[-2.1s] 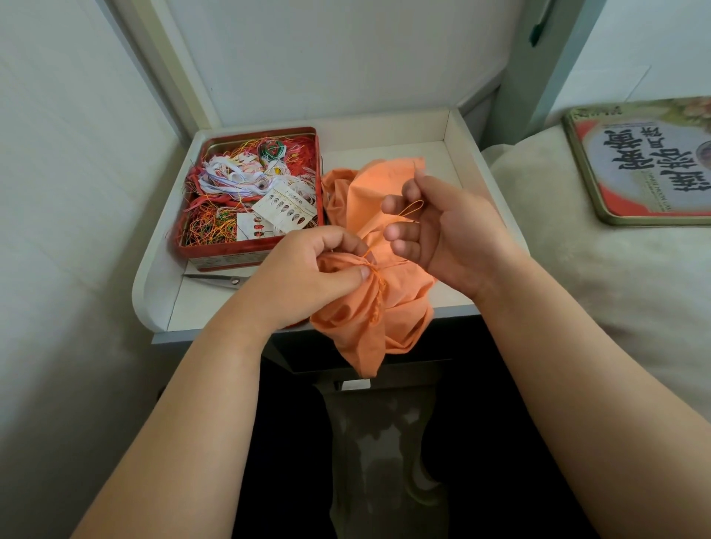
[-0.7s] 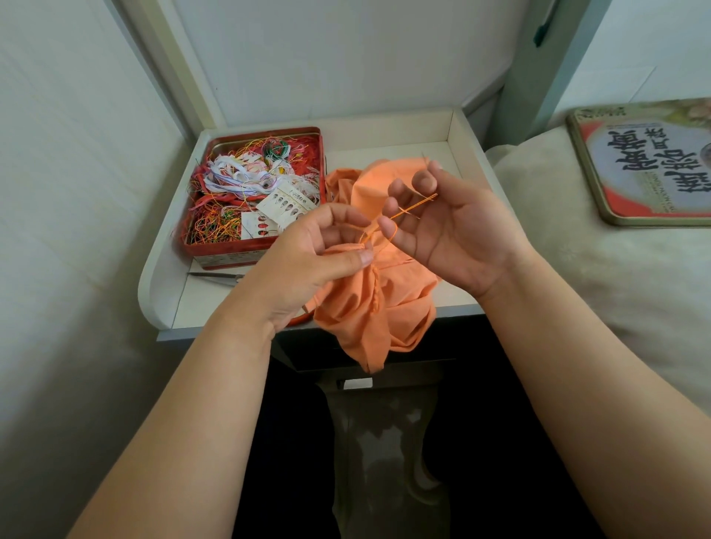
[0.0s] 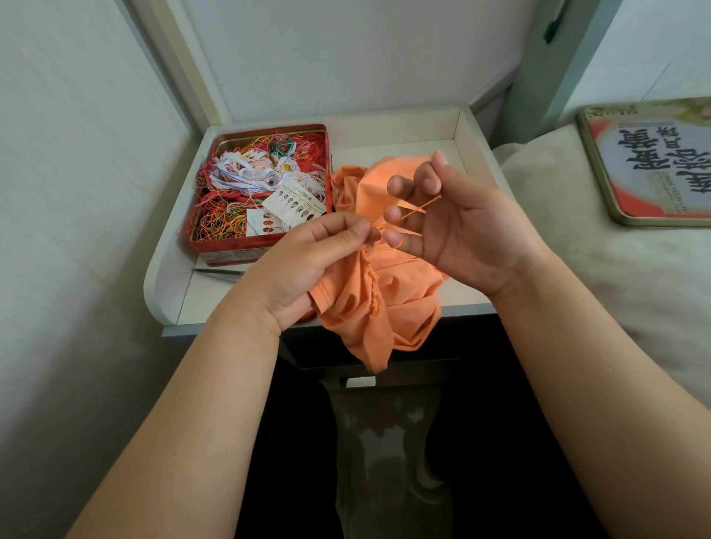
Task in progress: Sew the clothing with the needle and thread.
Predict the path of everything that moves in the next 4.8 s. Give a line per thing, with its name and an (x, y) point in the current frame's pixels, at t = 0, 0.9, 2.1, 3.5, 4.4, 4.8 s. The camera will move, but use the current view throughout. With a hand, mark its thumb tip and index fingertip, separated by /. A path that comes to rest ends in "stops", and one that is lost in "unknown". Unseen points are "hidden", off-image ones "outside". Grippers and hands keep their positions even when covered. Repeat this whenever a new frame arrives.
orange garment: (386, 264) (387, 256) (387, 265) (383, 248) (391, 247) (391, 248)
sewing needle with orange thread: (438, 163) (490, 148) (453, 169) (356, 261) (358, 268) (357, 261)
left hand: (371, 229)/(381, 235) (350, 214)/(357, 219) (385, 253)/(395, 249) (342, 259)/(347, 252) (341, 249)/(344, 255) (338, 243)/(341, 251)
right hand: (424, 158)/(429, 194) (481, 139)/(478, 161) (447, 156)/(449, 183) (352, 262)/(354, 288) (357, 272)/(381, 297) (359, 267)/(375, 294)

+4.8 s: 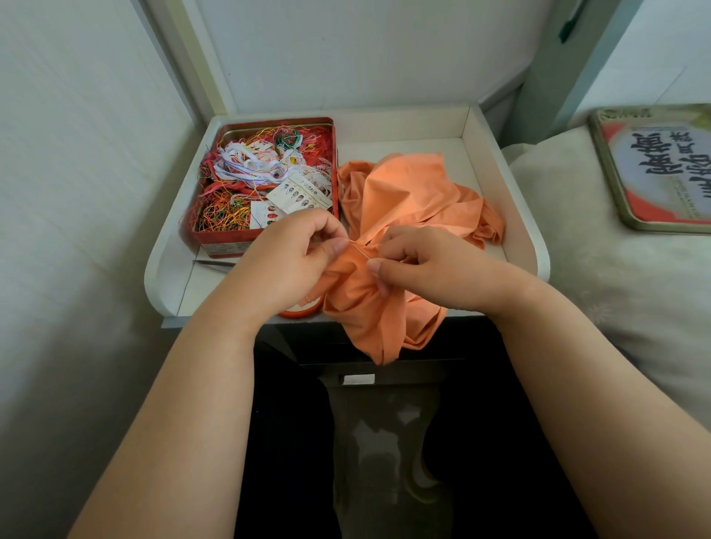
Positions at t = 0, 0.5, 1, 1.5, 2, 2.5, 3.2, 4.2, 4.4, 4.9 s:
orange garment: (400, 244) (403, 243) (403, 242) (403, 245) (406, 253) (408, 262) (404, 254) (403, 251) stops
sewing needle with orange thread: (366, 257) (369, 253) (367, 236) (379, 224) (413, 190) (409, 190) (450, 164) (521, 127) (515, 133) (406, 205)
left hand: (346, 238)/(350, 246) (354, 241)/(351, 243) (361, 227)/(364, 224) (367, 227)/(368, 225) (394, 245)/(396, 250) (408, 270)/(435, 255) (377, 215)/(385, 169) (378, 230)/(388, 228) (367, 228)/(375, 229) (361, 226)/(369, 229)
right hand: (368, 263)/(382, 291) (373, 258)/(394, 282) (365, 234)/(375, 268) (384, 201)/(393, 237) (414, 168)/(397, 203) (405, 170)/(390, 206) (446, 154)/(432, 195) (515, 119)/(500, 145) (514, 127)/(492, 157) (405, 205)/(385, 218)

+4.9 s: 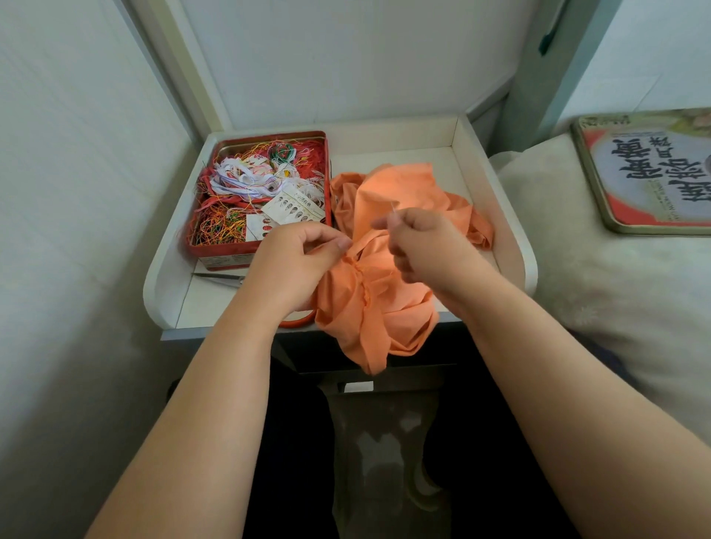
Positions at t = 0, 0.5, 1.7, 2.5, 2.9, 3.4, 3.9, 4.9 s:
sewing needle with orange thread: (393, 216) (367, 232) (357, 257) (355, 254) (359, 241) (432, 177) (387, 215) (456, 162)
left hand: (351, 236)/(357, 240) (325, 244)/(345, 230) (343, 254)/(346, 263) (343, 234)/(346, 237) (356, 235)/(362, 235) (363, 233)/(372, 233) (372, 241)/(382, 241) (374, 244)/(374, 266)
right hand: (392, 215)/(374, 228) (367, 233)/(362, 251) (360, 254)/(369, 266) (353, 257)/(358, 289) (354, 235)/(365, 283) (428, 164)/(427, 210) (374, 214)/(387, 246) (459, 151)/(431, 180)

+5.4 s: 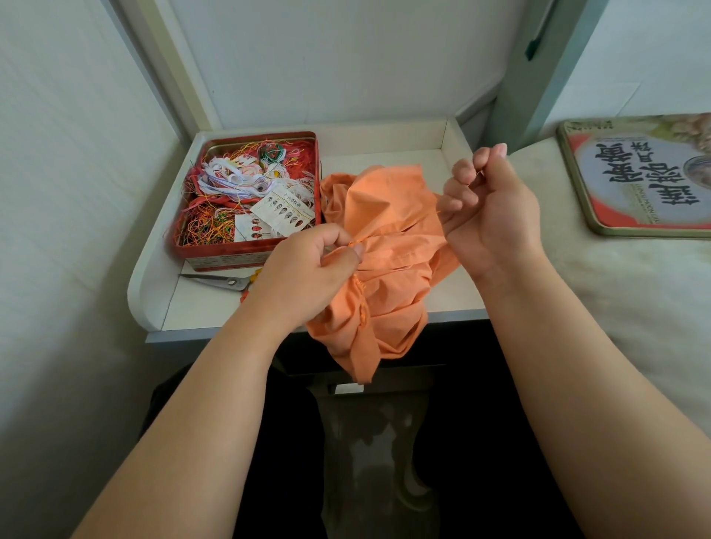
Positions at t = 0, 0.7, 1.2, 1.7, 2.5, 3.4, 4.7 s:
sewing needle with orange thread: (492, 159) (427, 183) (326, 262) (332, 262) (343, 245) (360, 234) (432, 192)
left hand: (364, 243)/(361, 261) (346, 260)/(344, 269) (319, 253)/(332, 244) (317, 255)/(323, 262) (338, 247)/(345, 252) (361, 255)/(361, 263) (374, 256)/(376, 252)
right hand: (490, 145)/(479, 164) (435, 178)/(409, 181) (328, 266)/(337, 276) (338, 262)/(345, 272) (342, 238)/(349, 257) (355, 226)/(359, 258) (433, 180)/(420, 199)

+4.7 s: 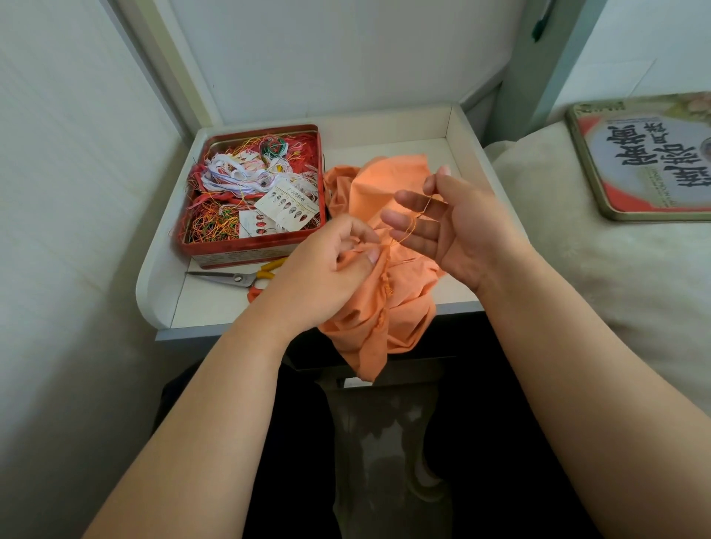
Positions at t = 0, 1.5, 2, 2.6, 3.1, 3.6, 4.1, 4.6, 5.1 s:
sewing needle with orange thread: (438, 181) (415, 184) (424, 193) (400, 192) (443, 168) (364, 224) (335, 250) (342, 252) (346, 252)
left hand: (380, 248)/(383, 244) (376, 245)/(398, 243) (349, 206)/(363, 181) (352, 215)/(342, 220) (359, 228)/(374, 239) (326, 233)/(337, 234) (336, 253)/(345, 248) (334, 245)/(337, 248) (334, 244)/(338, 246)
right hand: (439, 169)/(426, 189) (411, 180)/(396, 203) (431, 180)/(427, 189) (400, 185)/(397, 213) (440, 159)/(420, 188) (361, 220)/(356, 227) (336, 249)/(339, 260) (348, 251)/(354, 265) (353, 252)/(358, 266)

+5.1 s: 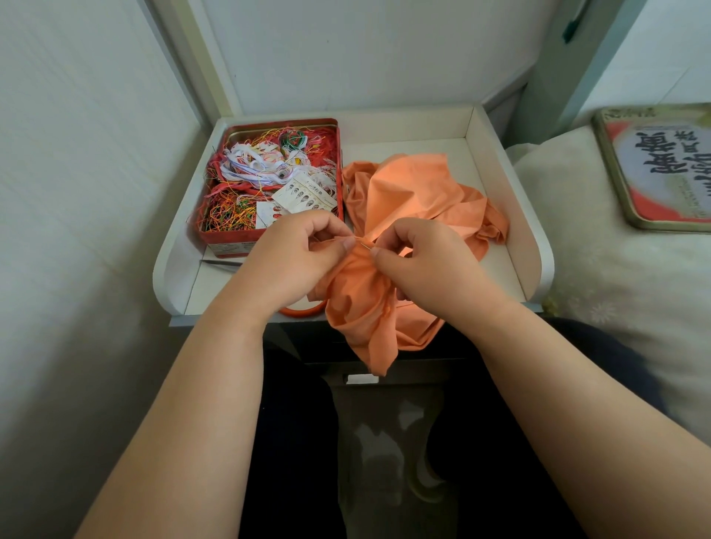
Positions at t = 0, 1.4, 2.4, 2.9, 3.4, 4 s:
sewing needle with orange thread: (367, 247) (385, 218) (458, 174) (480, 165) (410, 207) (458, 172)
left hand: (355, 238)/(358, 241) (384, 238)/(386, 242) (390, 230)/(356, 269) (373, 204)/(385, 257) (386, 225)/(385, 250) (375, 214)/(379, 226)
right hand: (374, 248)/(379, 261) (384, 204)/(397, 245) (468, 152)/(439, 182) (496, 141)/(470, 163) (410, 198)/(410, 229) (458, 167)/(436, 192)

